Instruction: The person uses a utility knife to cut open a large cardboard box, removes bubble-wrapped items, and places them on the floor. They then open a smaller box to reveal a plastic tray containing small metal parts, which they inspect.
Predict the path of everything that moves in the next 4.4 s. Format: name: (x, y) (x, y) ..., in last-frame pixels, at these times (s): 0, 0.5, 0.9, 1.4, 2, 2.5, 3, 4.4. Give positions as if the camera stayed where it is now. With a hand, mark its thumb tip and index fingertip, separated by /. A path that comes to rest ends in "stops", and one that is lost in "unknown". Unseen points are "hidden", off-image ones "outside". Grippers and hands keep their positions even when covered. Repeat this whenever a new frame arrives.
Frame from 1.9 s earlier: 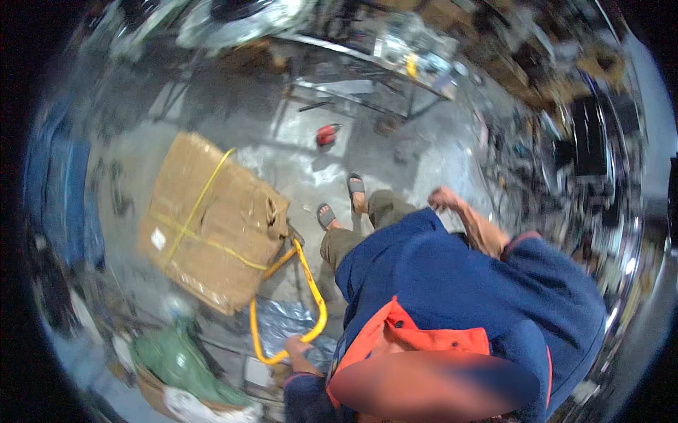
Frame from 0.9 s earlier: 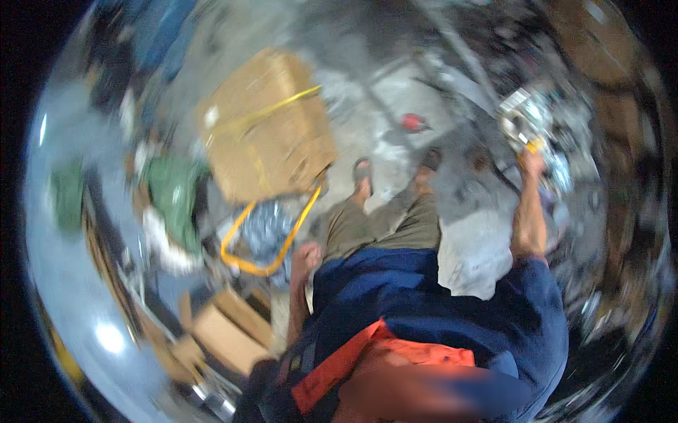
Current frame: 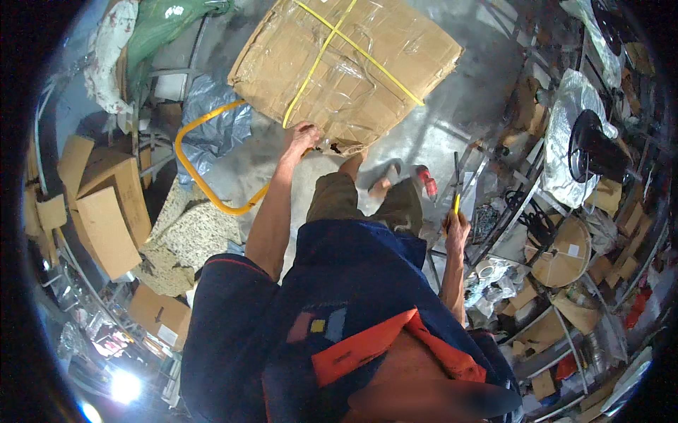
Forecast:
yellow utility knife: (457, 204) (429, 114) (441, 103) (399, 36) (351, 10) (338, 29) (375, 63) (349, 89)
yellow packing strap: (309, 76) (309, 76) (309, 76) (330, 39) (326, 44) (307, 77) (296, 88) (292, 107)
left hand: (317, 128)/(317, 128) (339, 96)/(331, 92) (341, 47)/(329, 37) (336, 34)/(334, 35) (331, 41)/(328, 44) (330, 50)/(328, 51) (296, 89)/(293, 93) (335, 92)/(331, 88)
right hand: (454, 211)/(450, 218) (436, 137)/(429, 134) (448, 120)/(443, 126) (411, 62)/(411, 64) (360, 26)/(363, 23) (353, 46)/(355, 41) (388, 77)/(392, 76) (356, 114)/(362, 115)

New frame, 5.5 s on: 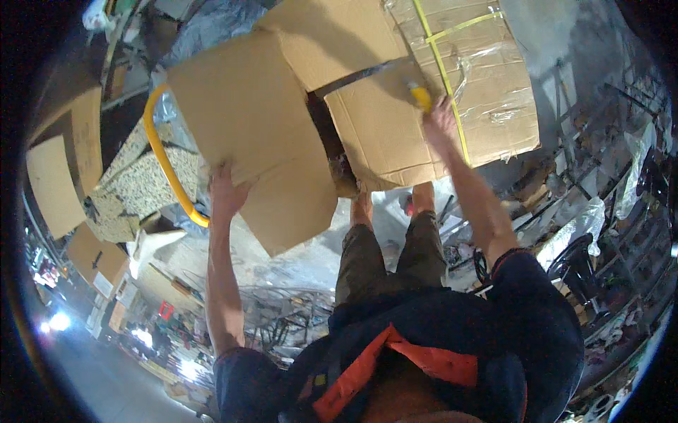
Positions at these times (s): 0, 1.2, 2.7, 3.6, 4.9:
yellow utility knife: (422, 98) (436, 186) (489, 173) (554, 120) (566, 92)
large cardboard box: (366, 106) (410, 121) (473, 91) (494, 89) (432, 147)
left hand: (249, 181)/(229, 163) (448, 99)/(442, 102) (496, 115)/(489, 103) (494, 66)/(491, 37) (415, 275)/(416, 240)
right hand: (428, 109)/(441, 96) (434, 199)/(443, 193) (494, 182)/(498, 177) (553, 127)/(559, 123) (563, 98)/(570, 95)

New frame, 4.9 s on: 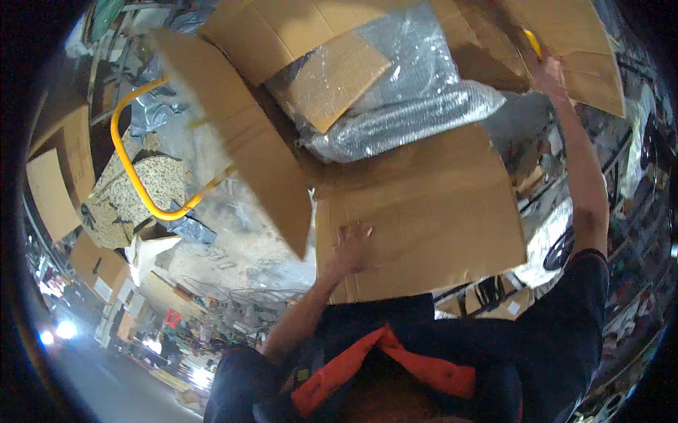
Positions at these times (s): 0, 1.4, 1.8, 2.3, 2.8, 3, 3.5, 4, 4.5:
yellow utility knife: (534, 44) (434, 139) (424, 162) (427, 163) (432, 168) (401, 130) (382, 141) (360, 162) (281, 181)
large cardboard box: (371, 122) (409, 90) (399, 90) (370, 86) (324, 98) (328, 84) (325, 81) (298, 81) (325, 85)
left hand: (375, 267)/(374, 228) (360, 181)/(366, 151) (356, 165)/(361, 153) (377, 154)/(363, 144) (222, 184)/(224, 162) (260, 110)/(256, 105) (252, 63)/(253, 73) (132, 51)/(152, 28) (242, 28)/(233, 24)
right hand: (531, 50)/(540, 48) (427, 136)/(417, 139) (416, 152)/(409, 160) (407, 157)/(408, 155) (419, 156)/(422, 165) (383, 126)/(378, 127) (366, 142)/(366, 144) (346, 164)/(349, 164) (271, 187)/(276, 174)

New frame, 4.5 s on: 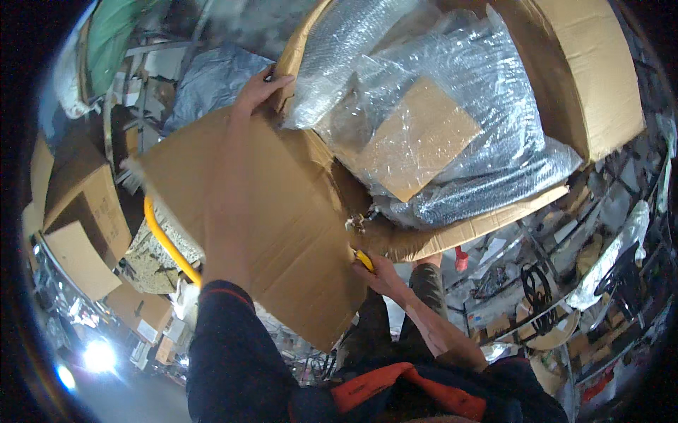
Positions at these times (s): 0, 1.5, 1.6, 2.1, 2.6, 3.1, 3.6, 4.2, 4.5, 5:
yellow utility knife: (364, 260) (460, 101) (461, 102) (457, 96) (478, 126) (497, 159) (479, 173) (458, 117) (423, 144) (494, 339)
small flat cardboard box: (418, 139) (418, 139) (418, 139) (418, 139) (418, 139) (418, 139) (418, 139) (413, 150) (393, 173) (500, 331)
clear plastic film: (397, 137) (404, 127) (404, 127) (406, 131) (419, 153) (411, 191) (357, 225) (374, 227) stops
left hand: (290, 77)/(273, 68) (419, 95)/(417, 78) (423, 97)/(420, 82) (441, 105)/(429, 107) (432, 148)/(421, 146) (420, 195)/(413, 185) (361, 247)/(356, 222) (359, 165)/(360, 165) (334, 168)/(340, 169) (339, 233)/(340, 208)
right hand: (355, 268)/(357, 251) (457, 109)/(461, 99) (458, 110)/(462, 100) (464, 115)/(469, 110) (488, 151)/(489, 145) (497, 174)/(501, 171) (475, 178)/(481, 176) (436, 120)/(448, 110) (411, 175)/(427, 152) (493, 338)/(493, 326)

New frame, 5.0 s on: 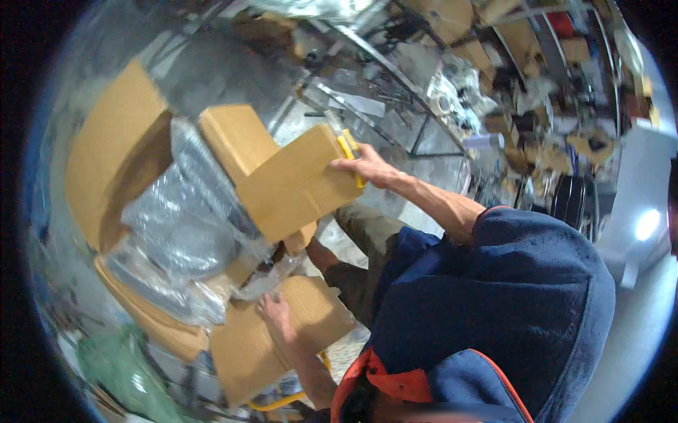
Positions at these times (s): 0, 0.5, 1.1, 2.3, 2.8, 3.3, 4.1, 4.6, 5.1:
yellow utility knife: (349, 154) (479, 144) (458, 139) hidden hidden hidden hidden hidden hidden
large cardboard box: (201, 238) (201, 238) (201, 238) (201, 238) (201, 238) (201, 238) (231, 237) stops
small flat cardboard box: (300, 183) (475, 100) (470, 93) (461, 89) (461, 89) (461, 89) hidden hidden hidden
left hand: (280, 295)/(264, 292) (303, 313)/(288, 311) (317, 319)/(317, 324) (319, 315)/(313, 319) (315, 311)/(303, 321) (301, 341)/(298, 373) (312, 354)/(318, 372) (315, 352)/(322, 371) (314, 352)/(319, 366)
right hand: (335, 166)/(335, 159) (480, 132)/(478, 132) (456, 129)/(455, 139) (440, 122)/(438, 115) (444, 152)/(442, 150) (318, 130)/(312, 126) (180, 190)/(161, 187) (172, 199)/(165, 192) (129, 181)/(119, 175)

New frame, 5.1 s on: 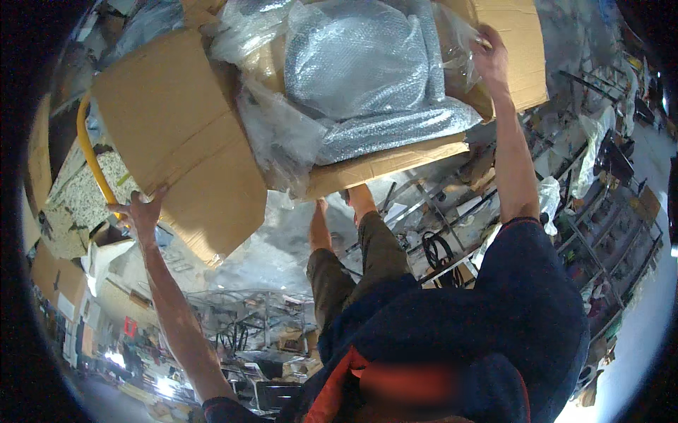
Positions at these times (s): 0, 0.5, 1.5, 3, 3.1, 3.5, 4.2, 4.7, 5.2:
large cardboard box: (323, 100) (314, 94) (322, 104) (326, 121) stops
round bubble-wrapped item: (360, 61) (352, 60) (349, 71) (364, 87) (363, 85) (357, 82) (342, 140) (291, 292) (206, 390)
left hand: (159, 191)/(140, 194) (164, 190)/(137, 194) (159, 191)/(132, 195) (280, 125)/(267, 109) (281, 100)/(275, 95) (284, 88)/(274, 88) (238, 182)/(237, 188) (244, 276)/(253, 262) (222, 343)/(221, 324)
right hand: (466, 44)/(476, 32) (382, 32)/(394, 13) (302, 41)/(308, 18) (404, 71)/(427, 38) (407, 68)/(432, 41) (408, 53)/(432, 36) (449, 60)/(458, 26) (351, 278)/(359, 244) (217, 385)/(200, 380)

